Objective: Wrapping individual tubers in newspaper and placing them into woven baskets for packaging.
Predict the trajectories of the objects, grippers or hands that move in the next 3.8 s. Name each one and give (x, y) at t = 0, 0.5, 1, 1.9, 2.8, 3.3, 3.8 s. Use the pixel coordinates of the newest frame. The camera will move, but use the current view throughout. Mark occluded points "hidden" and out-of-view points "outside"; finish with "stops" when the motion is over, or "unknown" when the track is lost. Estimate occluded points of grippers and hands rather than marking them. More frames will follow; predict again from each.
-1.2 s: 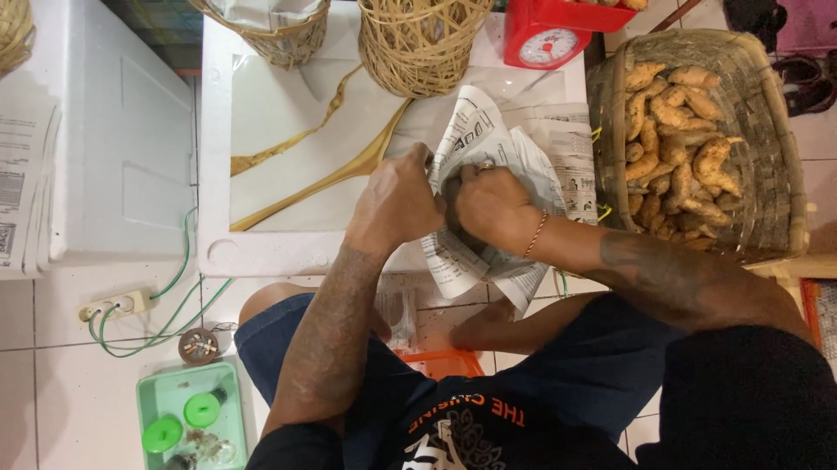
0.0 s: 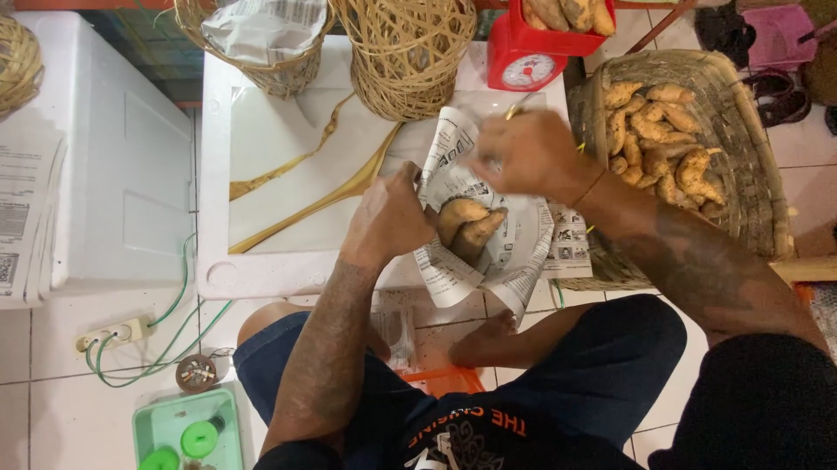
mottled sweet potato: hidden hidden (558, 28) (449, 209) stops

